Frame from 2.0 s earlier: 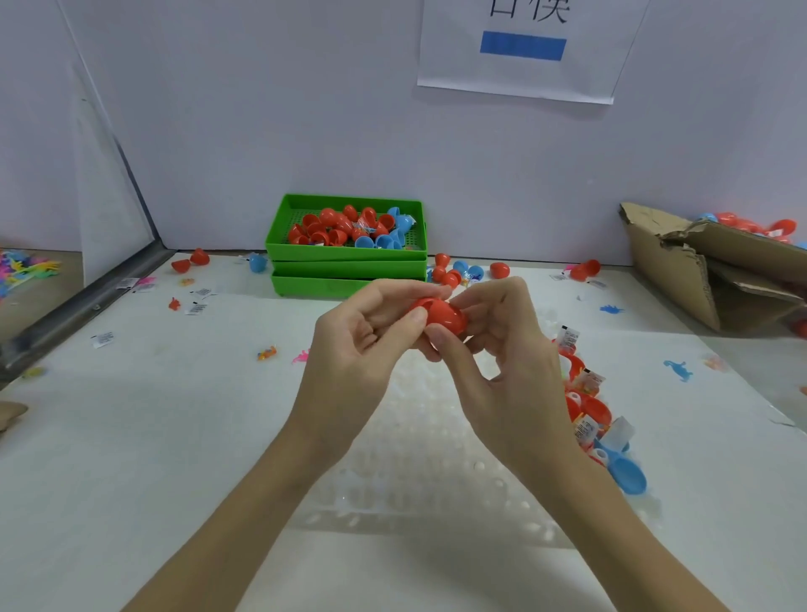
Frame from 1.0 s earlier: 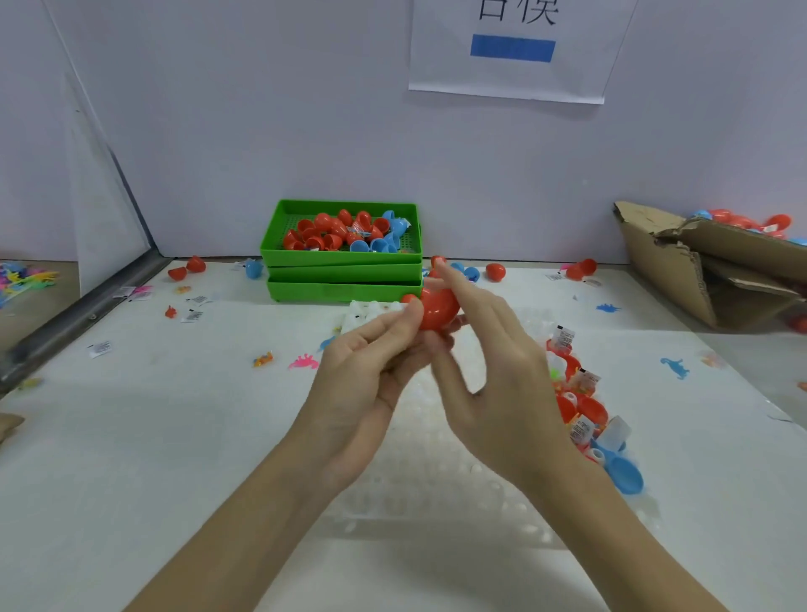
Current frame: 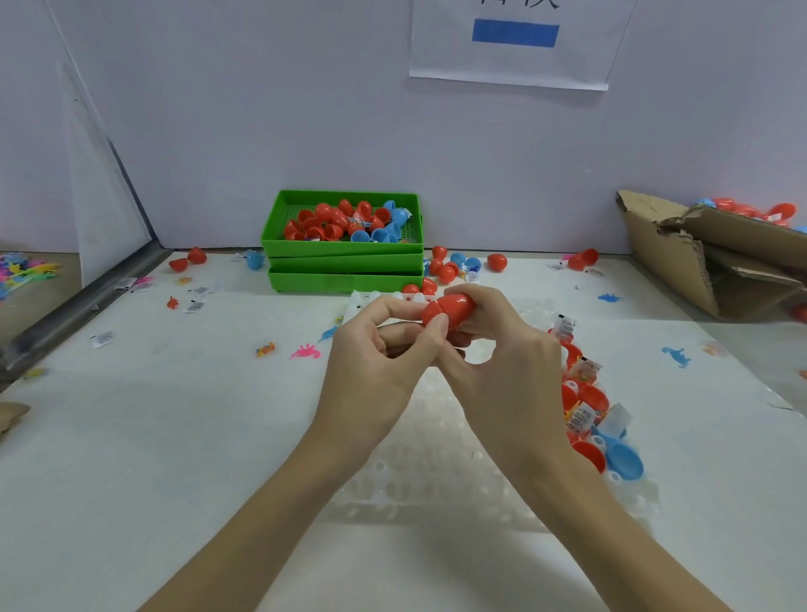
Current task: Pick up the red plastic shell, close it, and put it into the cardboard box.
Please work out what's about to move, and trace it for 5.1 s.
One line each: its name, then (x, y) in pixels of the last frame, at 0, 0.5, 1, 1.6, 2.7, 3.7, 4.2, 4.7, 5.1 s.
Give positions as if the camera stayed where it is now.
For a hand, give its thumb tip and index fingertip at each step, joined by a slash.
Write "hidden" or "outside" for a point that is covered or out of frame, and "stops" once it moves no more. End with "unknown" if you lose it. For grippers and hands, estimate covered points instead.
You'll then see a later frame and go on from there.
red plastic egg shell: (449, 312) (448, 309) (431, 297) (435, 297) (448, 311) (435, 311) (440, 309) (427, 317) (467, 286)
left hand: (440, 318)/(435, 313) (448, 324)/(434, 314) (419, 297)/(428, 295) (422, 299)/(427, 285) (433, 308)/(443, 313) (420, 300)/(467, 321) (425, 302)/(444, 316) (416, 298)/(435, 321) (379, 278)/(377, 276)
right hand: (421, 332)/(448, 291) (436, 329)/(450, 297) (442, 316)/(438, 266) (447, 312)/(440, 265) (424, 329)/(451, 283) (413, 332)/(435, 282) (423, 333)/(443, 276) (417, 337)/(423, 302) (454, 289)/(453, 280)

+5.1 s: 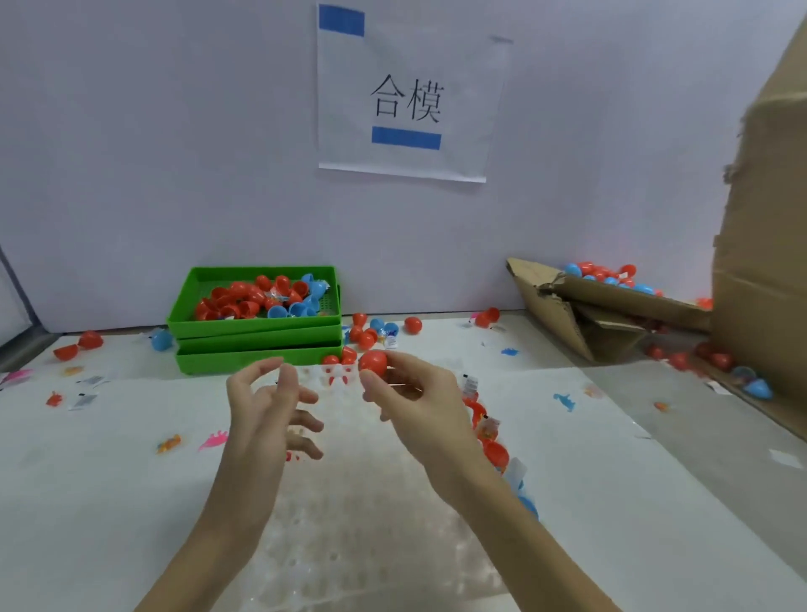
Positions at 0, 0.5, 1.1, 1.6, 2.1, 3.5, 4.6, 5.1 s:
red plastic egg shell: (473, 406) (473, 406) (473, 403) (468, 384) (360, 421) (325, 424) (317, 418) (332, 402)
left hand: (284, 368)/(286, 362) (308, 385)/(342, 409) (340, 402)/(366, 441) (356, 420)/(357, 436) (381, 434)/(357, 412) (359, 419)/(345, 396) (324, 402)/(330, 376) (343, 411)/(337, 369)
right hand: (361, 367)/(360, 358) (468, 293)/(462, 302) (463, 379)/(462, 377) (474, 356)/(476, 357) (375, 380)/(374, 393) (362, 401)/(352, 407) (340, 407)/(335, 389) (355, 391)/(345, 379)

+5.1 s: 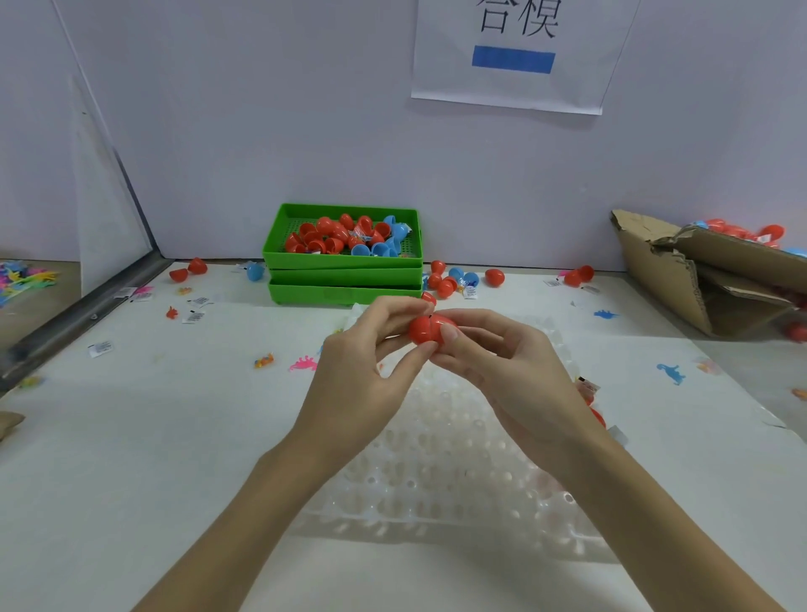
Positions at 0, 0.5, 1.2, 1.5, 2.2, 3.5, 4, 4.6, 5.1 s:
red plastic egg shell: (431, 329) (431, 325) (432, 313) (424, 322) (426, 318) (438, 330) (448, 332) (431, 313) (429, 314)
left hand: (433, 346)/(428, 303) (437, 340)/(426, 303) (435, 331)/(426, 290) (430, 336)/(413, 309) (436, 340)/(415, 302) (435, 351)/(430, 299) (438, 354)/(436, 303) (438, 333)/(423, 301) (431, 331)/(422, 292)
right hand: (446, 327)/(435, 315) (448, 324)/(436, 308) (455, 313)/(441, 295) (450, 316)/(432, 302) (448, 316)/(437, 300) (416, 343)/(430, 308) (427, 335)/(426, 318) (436, 345)/(431, 287) (452, 317)/(429, 303)

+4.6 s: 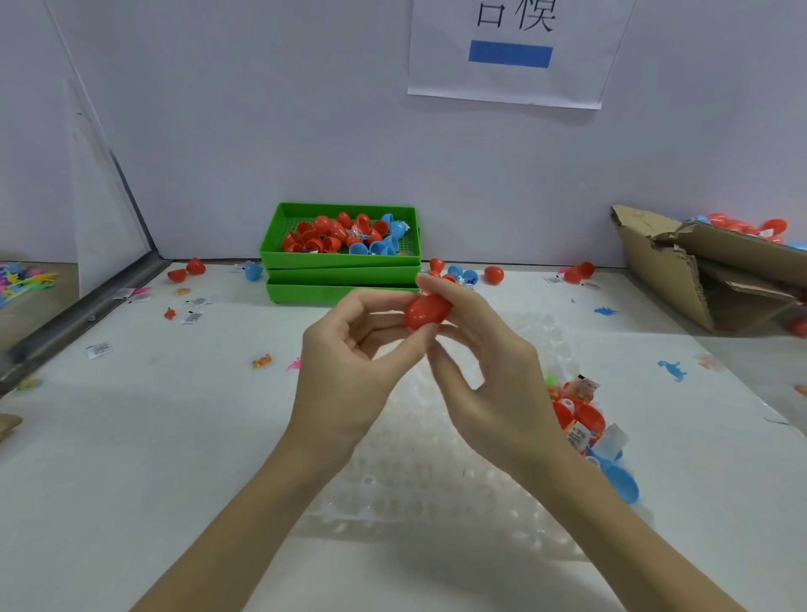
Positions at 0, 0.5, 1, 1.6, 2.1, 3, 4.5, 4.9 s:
red plastic egg shell: (427, 312) (425, 313) (425, 308) (423, 319) (427, 310) (420, 318) (540, 224) hidden
left hand: (434, 332)/(419, 300) (428, 330)/(418, 291) (422, 312)/(422, 278) (412, 311)/(415, 293) (422, 319)/(424, 278) (437, 329)/(437, 283) (362, 301)/(397, 330) (376, 307)/(406, 344)
right hand: (432, 344)/(427, 286) (449, 315)/(425, 302) (439, 322)/(429, 290) (421, 338)/(426, 297) (441, 321)/(434, 293) (436, 316)/(384, 324) (537, 217)/(524, 224) (570, 265)/(564, 265)

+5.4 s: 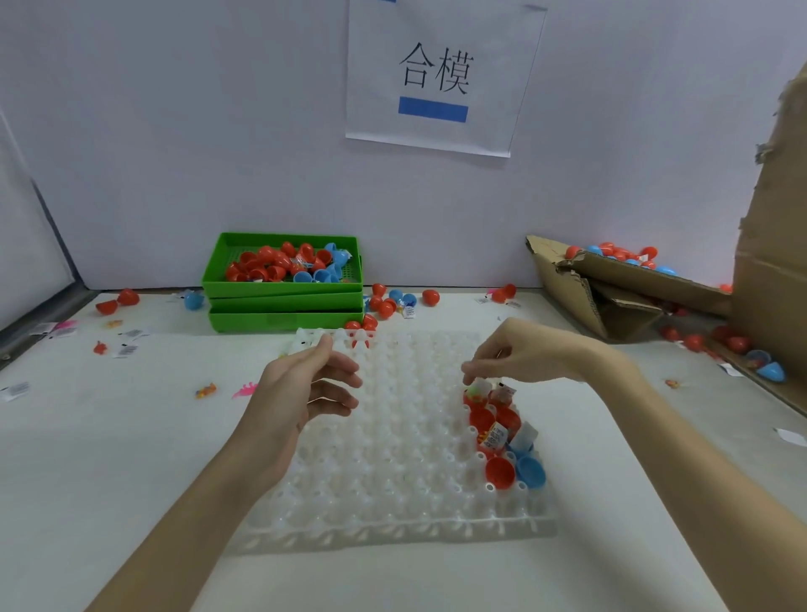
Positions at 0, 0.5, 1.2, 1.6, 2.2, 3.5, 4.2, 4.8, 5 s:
red plastic egg shell: (475, 397) (475, 397) (397, 388) (388, 388) (389, 395) (387, 374) (382, 362) (390, 350) (388, 351)
left hand: (329, 337)/(354, 373) (331, 339)/(357, 374) (415, 414)/(388, 366) (400, 402)/(397, 363) (399, 411)/(403, 371) (393, 385)/(386, 365) (372, 369)/(379, 358) (386, 368)/(381, 327) (384, 369)/(377, 326)
right hand: (460, 363)/(462, 378) (467, 384)/(462, 382) (403, 362)/(402, 372) (416, 371)/(401, 371) (413, 377)/(414, 377) (394, 377)/(388, 356) (391, 373)/(389, 348) (400, 354)/(397, 328) (402, 359)/(396, 331)

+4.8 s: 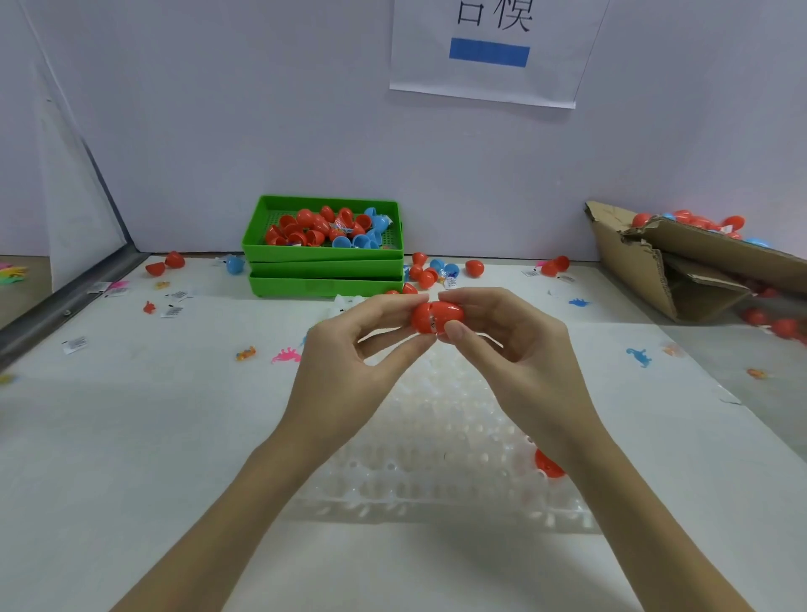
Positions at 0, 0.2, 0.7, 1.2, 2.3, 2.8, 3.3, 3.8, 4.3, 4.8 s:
red plastic egg shell: (436, 318) (433, 319) (432, 316) (440, 330) (441, 316) (435, 340) (439, 342) (442, 334) (440, 325) (433, 308)
left hand: (430, 338)/(426, 294) (428, 339)/(422, 292) (428, 341)/(418, 291) (432, 354)/(426, 316) (440, 334)/(441, 296) (458, 359)/(444, 315) (460, 365)/(450, 307) (465, 349)/(442, 319) (460, 353)/(447, 296) (424, 324)/(419, 283)
right hand: (447, 324)/(445, 294) (449, 329)/(442, 298) (447, 331)/(447, 286) (424, 339)/(428, 317) (447, 321)/(421, 299) (441, 328)/(392, 328) (438, 334)/(389, 328) (465, 301)/(386, 323) (466, 292)/(395, 310) (457, 311)/(441, 298)

